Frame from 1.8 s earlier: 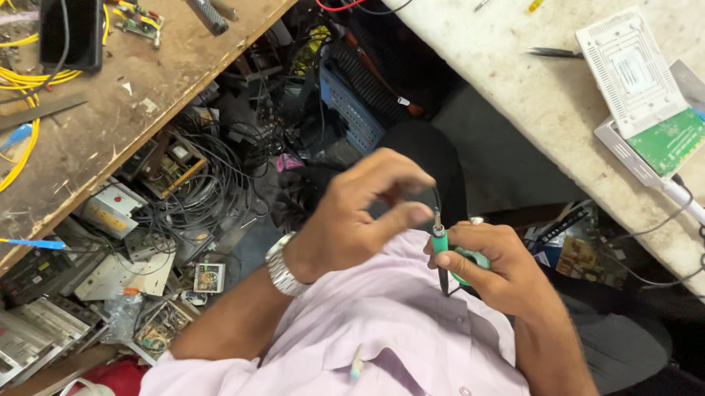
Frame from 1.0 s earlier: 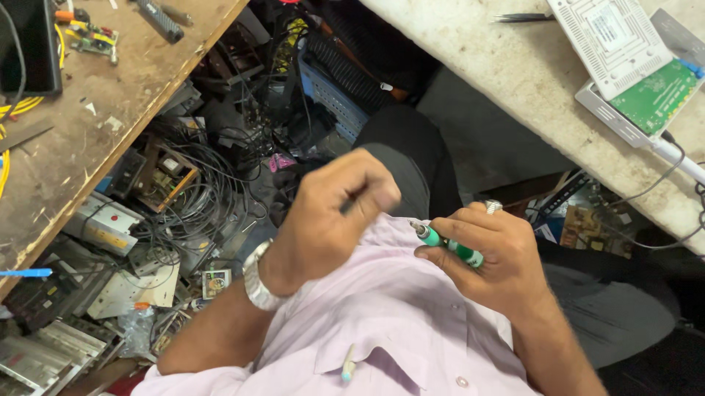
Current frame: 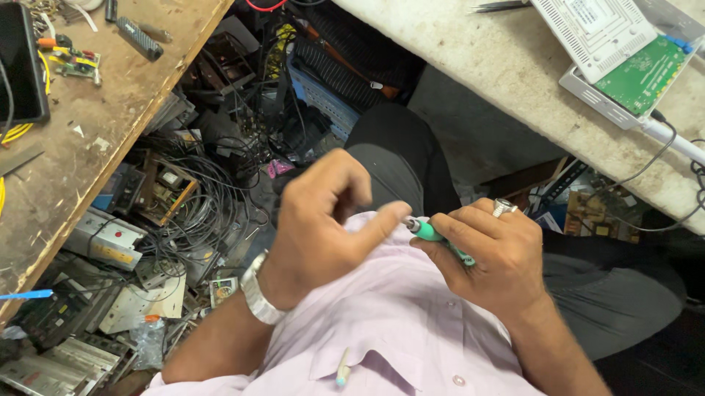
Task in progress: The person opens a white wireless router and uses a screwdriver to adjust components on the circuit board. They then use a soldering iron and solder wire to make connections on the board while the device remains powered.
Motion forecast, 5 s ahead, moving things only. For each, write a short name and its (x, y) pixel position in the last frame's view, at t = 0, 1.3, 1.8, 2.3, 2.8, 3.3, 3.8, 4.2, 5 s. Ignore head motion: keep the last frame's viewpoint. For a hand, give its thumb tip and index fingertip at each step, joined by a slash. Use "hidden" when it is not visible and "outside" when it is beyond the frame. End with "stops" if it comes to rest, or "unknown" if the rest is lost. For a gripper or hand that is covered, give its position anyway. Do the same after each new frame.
green and black soldering iron: (425, 231) (544, 230) (633, 160) (597, 78) (571, 92) (574, 89) (575, 91) (582, 86) (601, 98)
green spool of solder wire: (465, 257) (575, 251) (665, 224) outside outside outside outside outside outside
left hand: (388, 197)/(356, 200) (529, 136)/(537, 135) (599, 179)/(636, 160) (584, 76)/(594, 63) (566, 85)/(571, 79) (567, 83)/(575, 76) (568, 86)/(577, 77) (575, 87)/(584, 72) (581, 105)/(600, 92)
right hand: (415, 243)/(432, 221) (532, 243)/(533, 229) outside/(663, 178) outside outside outside outside outside (695, 128)/outside

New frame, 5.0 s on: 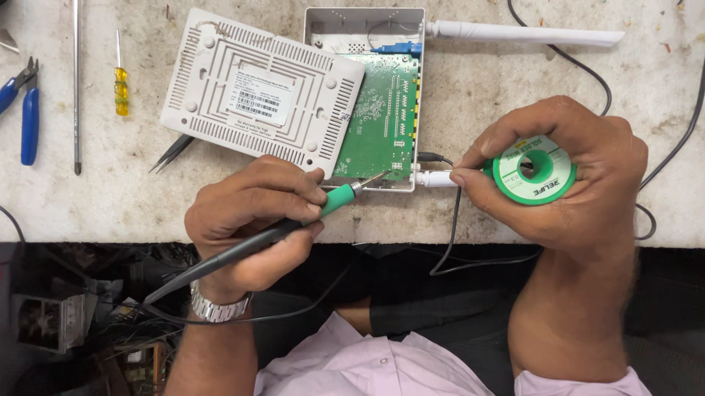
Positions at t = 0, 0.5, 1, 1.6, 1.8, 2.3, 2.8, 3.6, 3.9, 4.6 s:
green spool of solder wire: (533, 169) (531, 170) (530, 170) (533, 170) (528, 172) (522, 173) (532, 166) (520, 169) stops
left hand: (313, 225)/(312, 211) (323, 220)/(321, 206) stops
right hand: (465, 164)/(494, 146) (464, 168)/(489, 147) (463, 170)/(489, 147) (460, 165)/(489, 145) (459, 170)/(484, 149) (456, 174)/(480, 151) (465, 160)/(494, 142) (458, 168)/(480, 149) (454, 170)/(477, 150) (456, 168)/(484, 145)

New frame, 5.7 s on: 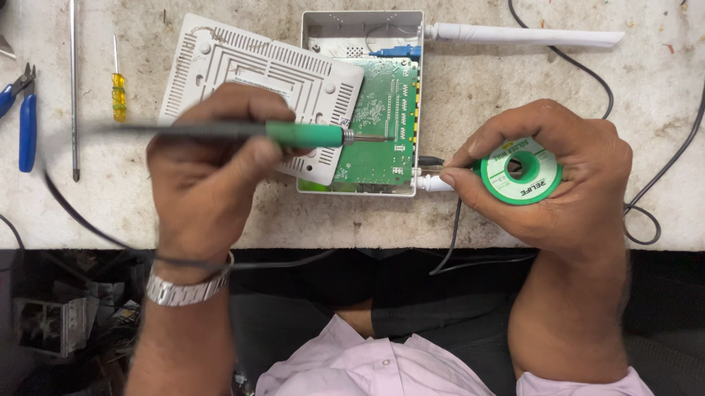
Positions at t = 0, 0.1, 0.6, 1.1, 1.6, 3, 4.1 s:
green and black soldering iron: (281, 134) (286, 117) (338, 117) (339, 119) stops
green spool of solder wire: (521, 171) (520, 172) (518, 174) (514, 175) (509, 175) (510, 178) (501, 181)
left hand: (274, 139)/(283, 115) (269, 114)/(287, 104) (322, 107)/(332, 99) (325, 108)/(334, 103) (324, 97)/(339, 100) stops
right hand: (454, 168)/(478, 147) (454, 169)/(478, 149) (450, 174)/(475, 151) (446, 174)/(470, 154) (442, 172)/(466, 149) (443, 172)/(467, 152) (434, 180)/(460, 158)

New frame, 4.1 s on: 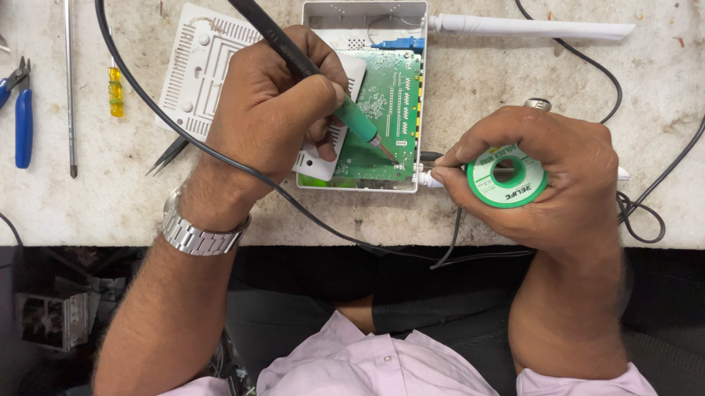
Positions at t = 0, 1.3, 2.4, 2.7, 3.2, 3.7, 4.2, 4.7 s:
green and black soldering iron: (346, 112) (343, 114) (319, 128) (310, 173) (322, 178) (315, 168) (330, 135) (338, 129)
left hand: (330, 89)/(342, 95) (341, 123)/(334, 122) (318, 122)/(312, 113) (307, 178)/(295, 150) (319, 186)/(312, 168) (313, 167)/(304, 148) (319, 129)/(323, 123) (321, 115)/(326, 115)

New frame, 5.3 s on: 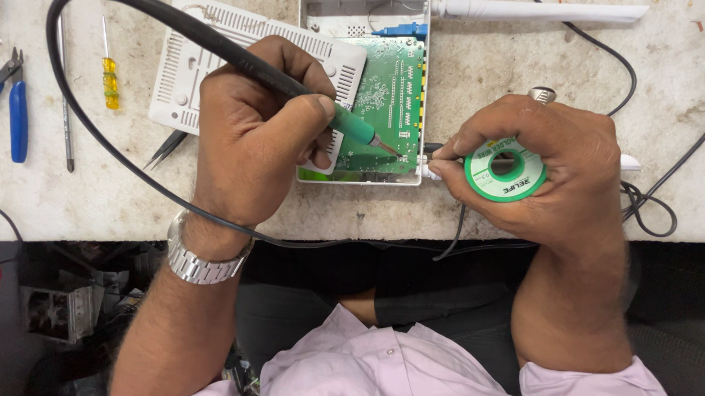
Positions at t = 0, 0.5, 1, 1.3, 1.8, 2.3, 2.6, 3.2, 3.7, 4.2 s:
green and black soldering iron: (339, 118) (361, 122) (376, 123) (377, 126) (380, 129) (382, 131) (354, 85) (355, 91) (346, 96) (265, 178)
green spool of solder wire: (504, 168) (503, 167) (500, 170) (498, 169) (510, 167) (509, 166) (501, 169) (494, 170) (516, 162) (527, 159)
left hand: (320, 101)/(325, 104) (339, 98)/(333, 103) (362, 85)/(349, 90) (358, 90)/(345, 92) (359, 94)/(349, 99) (364, 95)/(350, 95) (370, 99)/(352, 102) (368, 111)/(358, 107) (361, 110)/(354, 105) (252, 178)/(221, 142)
right hand: (435, 167)/(460, 143) (436, 167)/(461, 143) (433, 170)/(458, 144) (427, 171)/(452, 144) (439, 164)/(466, 139) (439, 165)/(465, 141) (434, 169)/(459, 145) (422, 170)/(446, 147) (438, 153)/(472, 129) (456, 152)/(491, 131)

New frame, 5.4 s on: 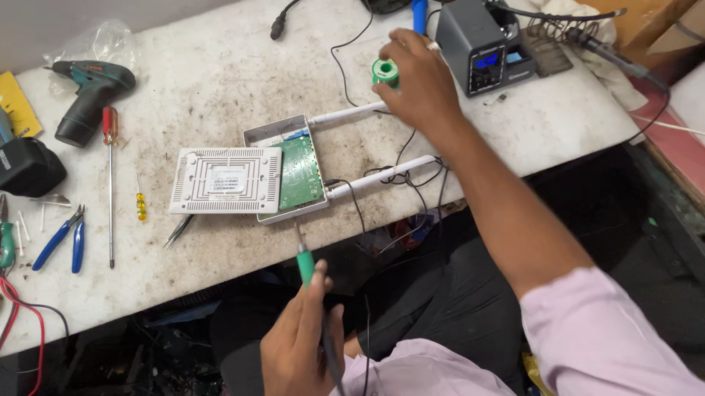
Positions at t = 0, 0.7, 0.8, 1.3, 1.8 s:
green and black soldering iron: (307, 273) (675, 19) (561, 27) (543, 27) hidden
left hand: (337, 306)/(316, 270) (388, 295)/(390, 254) (348, 277)/(340, 246) (330, 276)/(326, 247) (323, 277)/(320, 249)
right hand: (378, 95)/(388, 71) (683, 48)/(701, 36) (614, 35)/(623, 23) (576, 25)/(583, 20) unknown

